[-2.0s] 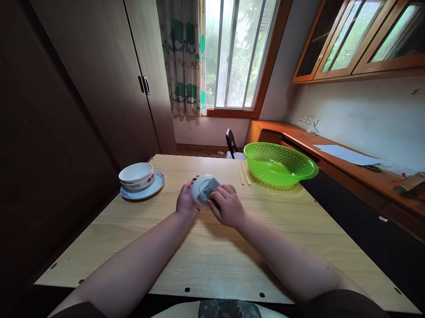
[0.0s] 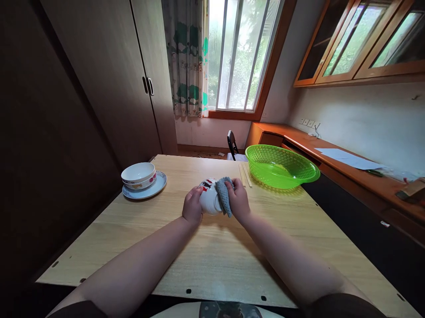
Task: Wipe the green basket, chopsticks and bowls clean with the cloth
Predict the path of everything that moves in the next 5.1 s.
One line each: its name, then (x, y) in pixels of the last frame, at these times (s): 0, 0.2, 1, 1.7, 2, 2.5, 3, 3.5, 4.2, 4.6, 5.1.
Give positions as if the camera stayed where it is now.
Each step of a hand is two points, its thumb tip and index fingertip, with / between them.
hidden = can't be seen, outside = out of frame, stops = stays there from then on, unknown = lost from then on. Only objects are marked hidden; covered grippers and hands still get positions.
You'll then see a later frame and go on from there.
white patterned bowl: (210, 196) (211, 197) (208, 193) (208, 193) (216, 191) (213, 186) (208, 189) (244, 188) (273, 194) (273, 194) (262, 192)
blue-grey cloth: (224, 195) (225, 194) (224, 215) stops
left hand: (203, 186)/(206, 188) (204, 187)/(207, 187) (196, 182)/(199, 184) (221, 206)/(214, 208) (215, 195)/(215, 192) (200, 181)/(204, 180) (194, 179)/(205, 180) (194, 180)/(204, 183) stops
right hand: (227, 181)/(228, 185) (226, 179)/(227, 185) (219, 198)/(221, 199) (221, 183)/(211, 194) (226, 183)/(217, 184) (227, 181)/(216, 185) (221, 185)/(218, 187) (256, 184)/(255, 187) (287, 196)/(284, 194) (286, 194)/(284, 195) (275, 194)/(271, 194)

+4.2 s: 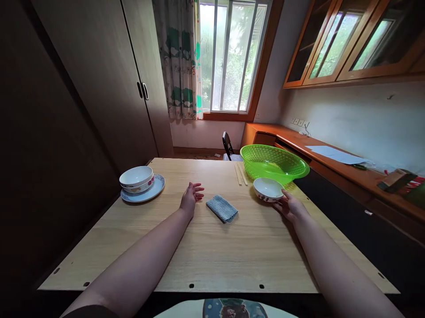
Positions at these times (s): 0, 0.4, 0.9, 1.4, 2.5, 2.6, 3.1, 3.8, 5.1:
white patterned bowl: (268, 191) (268, 191) (258, 190) (252, 190) stops
white patterned bowl: (137, 178) (137, 178) (137, 178) (137, 178) (137, 178) (137, 178) (136, 176) (153, 165) (192, 182)
left hand: (191, 180)/(201, 184) (192, 180)/(200, 184) (192, 181)/(201, 184) (192, 181)/(201, 184) (206, 186)/(207, 186) (208, 189)/(206, 185) (146, 179)/(146, 179) (161, 176)/(163, 173) (197, 192)/(199, 185)
right hand: (281, 191)/(278, 190) (280, 190)/(278, 191) (270, 190)/(266, 190) (264, 189)/(260, 192) (224, 215)/(222, 208) (217, 222)/(219, 209) (220, 214)/(220, 211) (222, 213)/(221, 212) (224, 204)/(222, 202)

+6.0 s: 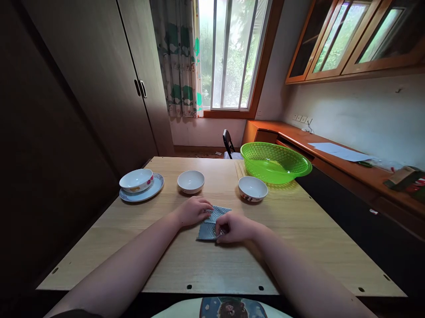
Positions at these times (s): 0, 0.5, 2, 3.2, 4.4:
blue-grey cloth: (212, 224) (211, 227) (215, 219) (213, 220) (217, 217)
left hand: (211, 214)/(214, 211) (213, 220)/(213, 222) (206, 215)/(214, 209) (205, 219)/(209, 220) (211, 214)/(216, 206)
right hand: (219, 242)/(218, 237) (218, 246)/(219, 242) (220, 211)/(221, 212) (221, 226)/(218, 226) (223, 210)/(222, 208)

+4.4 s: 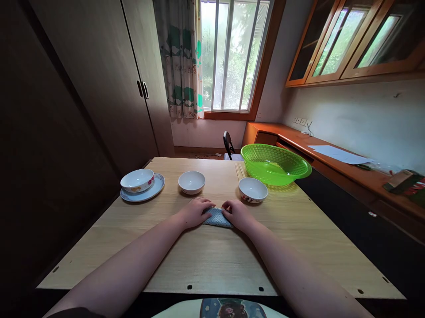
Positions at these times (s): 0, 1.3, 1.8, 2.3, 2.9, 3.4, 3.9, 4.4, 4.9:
blue-grey cloth: (218, 217) (223, 206) (221, 204) (232, 180) (202, 199) (206, 197) (205, 200) (208, 205) (213, 201)
white patterned bowl: (192, 183) (191, 183) (192, 183) (204, 189) (201, 193) (199, 194) (200, 192) (204, 195) (206, 197)
left hand: (211, 214)/(216, 206) (182, 182)/(177, 181) (191, 193)/(190, 186) (195, 189)/(196, 185) (191, 187)/(190, 181) (189, 188)/(188, 181) (190, 188)/(186, 180) (197, 195)/(191, 181) (199, 197)/(194, 182)
right hand: (223, 211)/(222, 209) (228, 201)/(227, 203) (226, 201)/(224, 199) (236, 177)/(234, 176) (194, 222)/(193, 202) (195, 221)/(198, 201) (209, 193)/(220, 180) (203, 199)/(204, 196) (210, 193)/(211, 192)

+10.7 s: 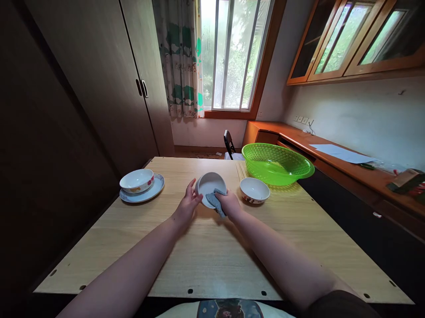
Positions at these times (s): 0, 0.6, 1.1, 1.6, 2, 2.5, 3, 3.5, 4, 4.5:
white patterned bowl: (211, 190) (207, 192) (208, 195) (210, 197) (206, 196) (207, 200) (206, 191) (207, 197) stops
left hand: (202, 191)/(196, 180) (204, 198)/(198, 183) (200, 196)/(198, 184) (202, 196)/(202, 187) (198, 194)/(197, 184) (195, 190)/(196, 184) (202, 197)/(194, 179) (199, 196)/(197, 182) (202, 198)/(201, 184) (201, 197)/(201, 184)
right hand: (214, 193)/(214, 191) (210, 198)/(211, 192) (209, 199)/(213, 192) (213, 193)/(221, 183) (207, 203)/(210, 194) (211, 200)/(211, 196) (204, 201)/(205, 194) (210, 197)/(215, 188) (211, 199)/(215, 190) (210, 201)/(210, 196)

